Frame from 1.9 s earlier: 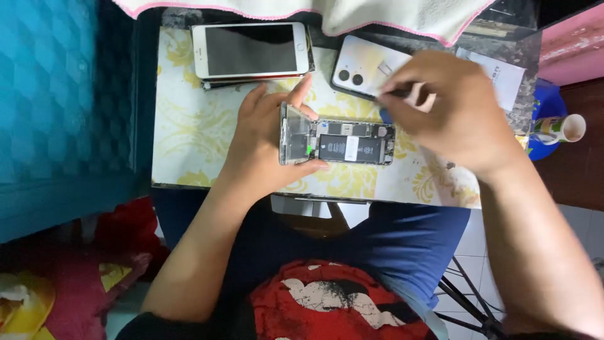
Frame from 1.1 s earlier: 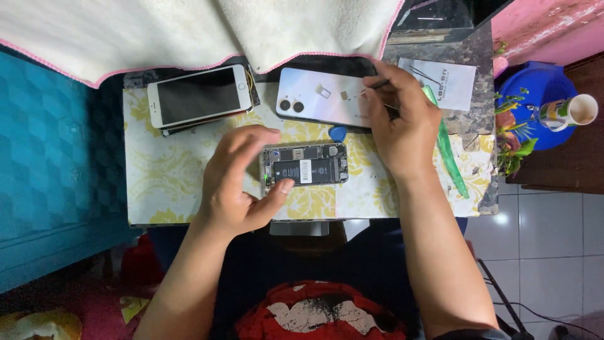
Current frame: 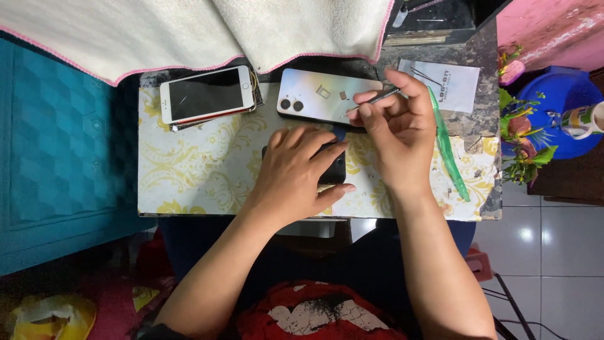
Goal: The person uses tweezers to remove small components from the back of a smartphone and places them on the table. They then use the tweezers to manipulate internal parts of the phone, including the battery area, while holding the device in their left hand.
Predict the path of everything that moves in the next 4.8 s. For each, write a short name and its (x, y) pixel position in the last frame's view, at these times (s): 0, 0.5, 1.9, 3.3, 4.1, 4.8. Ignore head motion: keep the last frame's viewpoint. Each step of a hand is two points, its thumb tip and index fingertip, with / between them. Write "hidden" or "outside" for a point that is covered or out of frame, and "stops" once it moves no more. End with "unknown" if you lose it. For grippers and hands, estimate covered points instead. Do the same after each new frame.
black iPhone with loose screen: (326, 166) (326, 166) (326, 166) (326, 166) (303, 164) (301, 166)
small black precision screwdriver: (379, 97) (354, 122) (369, 148) (363, 155) (387, 136) (379, 139)
left hand: (351, 186)/(343, 145) (309, 141)/(305, 130) (316, 154)/(314, 153) (314, 156)/(314, 154) (290, 185)/(301, 137) (263, 184)/(258, 129)
right hand: (366, 107)/(385, 77) (345, 132)/(363, 99) (358, 154)/(399, 140) (347, 163)/(388, 149) (376, 146)/(414, 119) (367, 152)/(404, 122)

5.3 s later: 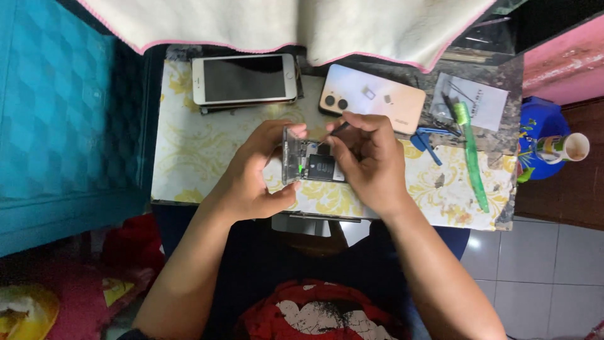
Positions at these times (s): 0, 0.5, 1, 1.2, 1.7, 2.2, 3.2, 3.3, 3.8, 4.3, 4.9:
black iPhone with loose screen: (319, 162) (312, 160) (310, 159) (311, 159) (318, 154) (314, 151) (310, 154) (310, 155) (313, 161) (308, 162) (304, 162)
small black precision screwdriver: (337, 129) (325, 127) (320, 127) (323, 126) (334, 117) (327, 124) (313, 136) hidden hidden hidden hidden
left hand: (296, 186)/(302, 131) (293, 184)/(299, 129) (288, 181)/(298, 126) (289, 181)/(299, 127) (291, 179)/(299, 126) (295, 180)/(297, 126) (293, 181)/(300, 128) (293, 181)/(300, 129) (292, 187)/(297, 131) (288, 186)/(294, 127) (292, 184)/(274, 131)
right hand: (331, 143)/(347, 118) (323, 138)/(330, 113) (319, 138)/(328, 120) (323, 136)/(333, 115) (331, 129)/(346, 106) (325, 134)/(335, 114) (320, 141)/(320, 134) (314, 145)/(318, 137) (314, 129)/(340, 135) (333, 135)/(334, 140) (335, 137)/(338, 141)

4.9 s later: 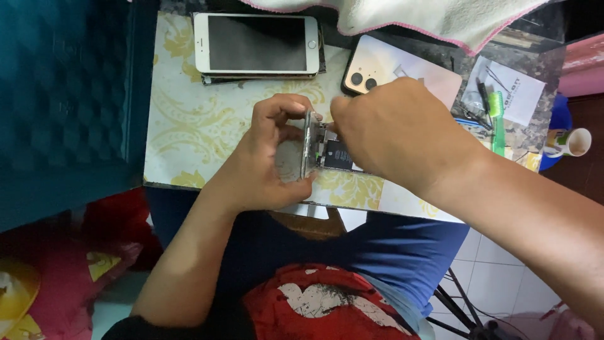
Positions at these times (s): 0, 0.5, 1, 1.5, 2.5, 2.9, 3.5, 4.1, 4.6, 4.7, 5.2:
black iPhone with loose screen: (333, 151) (329, 155) (340, 159) (352, 156) (359, 138) (355, 142) (369, 143) (417, 150) (476, 158) stops
small black precision screwdriver: hidden hidden hidden hidden (354, 116) (357, 114) (368, 110) (490, 94) stops
left hand: (315, 175)/(302, 114) (317, 175)/(294, 118) (317, 175)/(293, 118) (315, 175)/(297, 118) (332, 169)/(324, 116) (332, 175)/(322, 119) (339, 180)/(327, 120) (376, 182)/(389, 126) (435, 110)/(432, 84) (442, 103)/(445, 85) (423, 91)/(425, 94)
right hand: (362, 121)/(364, 126) (369, 126)/(357, 121) (365, 124)/(362, 127) (352, 116)/(392, 124) (352, 122)/(356, 110) (352, 123)/(357, 97) (363, 117)/(370, 88) (482, 97)/(520, 68) (474, 97)/(508, 67) stops

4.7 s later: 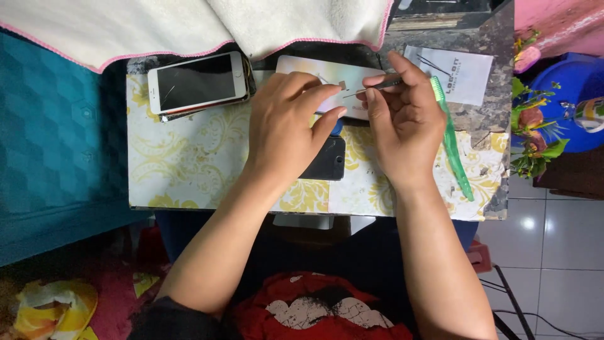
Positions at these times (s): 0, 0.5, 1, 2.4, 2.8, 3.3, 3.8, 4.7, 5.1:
left hand: (343, 103)/(339, 87) (335, 95)/(336, 98) (274, 98)/(271, 76) (291, 93)/(289, 73) (292, 91)/(295, 79) (307, 100)/(312, 94) (299, 92)/(306, 83) (300, 93)/(299, 81) (295, 88)/(292, 65)
right hand: (371, 92)/(392, 56) (372, 94)/(391, 60) (385, 93)/(404, 54) (379, 105)/(397, 70) (379, 103)/(397, 70) (379, 103)/(399, 71) (376, 102)/(398, 70) (370, 105)/(389, 72) (375, 105)/(397, 71)

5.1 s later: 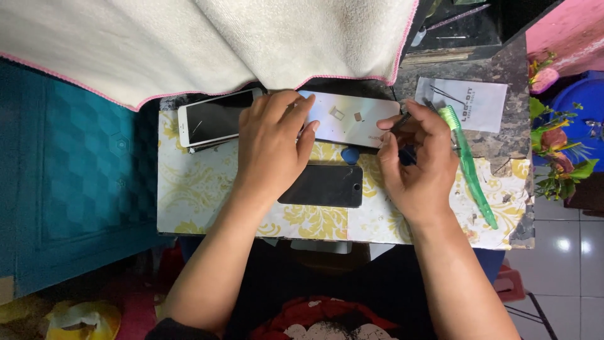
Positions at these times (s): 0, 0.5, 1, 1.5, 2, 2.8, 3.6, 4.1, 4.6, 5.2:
small black precision screwdriver: (398, 124) (401, 123) (402, 123) (407, 123) (416, 120) (419, 123) (385, 181) (382, 182) stops
left hand: (314, 120)/(311, 99) (324, 122)/(321, 100) (319, 135)/(331, 105) (318, 119)/(329, 101) (336, 148)/(344, 132) (326, 140)/(341, 140) (333, 162)/(345, 164) stops
right hand: (392, 135)/(413, 103) (394, 135)/(413, 104) (394, 135)/(414, 103) (400, 132)/(424, 101) (406, 128)/(435, 97) (412, 131)/(443, 107) (378, 185)/(427, 195) (375, 185)/(420, 197) stops

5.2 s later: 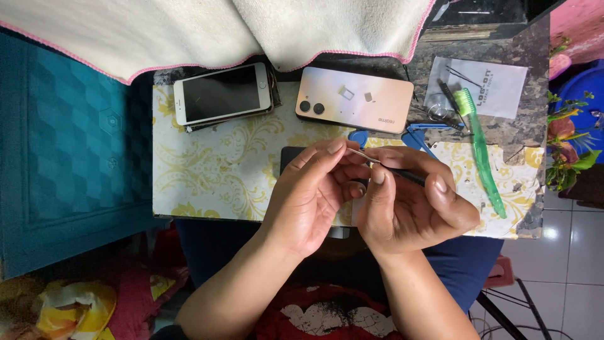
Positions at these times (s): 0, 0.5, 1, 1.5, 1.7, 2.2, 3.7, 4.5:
black iPhone with loose screen: (289, 155) (289, 155) (289, 155) (289, 155) (289, 155) (337, 172) (264, 174) (255, 172)
small black precision screwdriver: (393, 169) (389, 164) (390, 159) (428, 156) (446, 155) (449, 156) (315, 138) (297, 136)
left hand: (341, 147)/(357, 149) (335, 145)/(351, 146) (329, 139)/(354, 143) (340, 198)/(340, 134) (314, 196)/(341, 145) (313, 191)/(343, 138) (284, 194)/(265, 140) (286, 194)/(267, 143)
right hand: (386, 173)/(436, 188) (380, 166)/(429, 176) (382, 164)/(435, 170) (416, 162)/(472, 162) (437, 163)/(497, 159) (437, 165)/(499, 157) (313, 151)/(321, 130) (298, 147)/(300, 127)

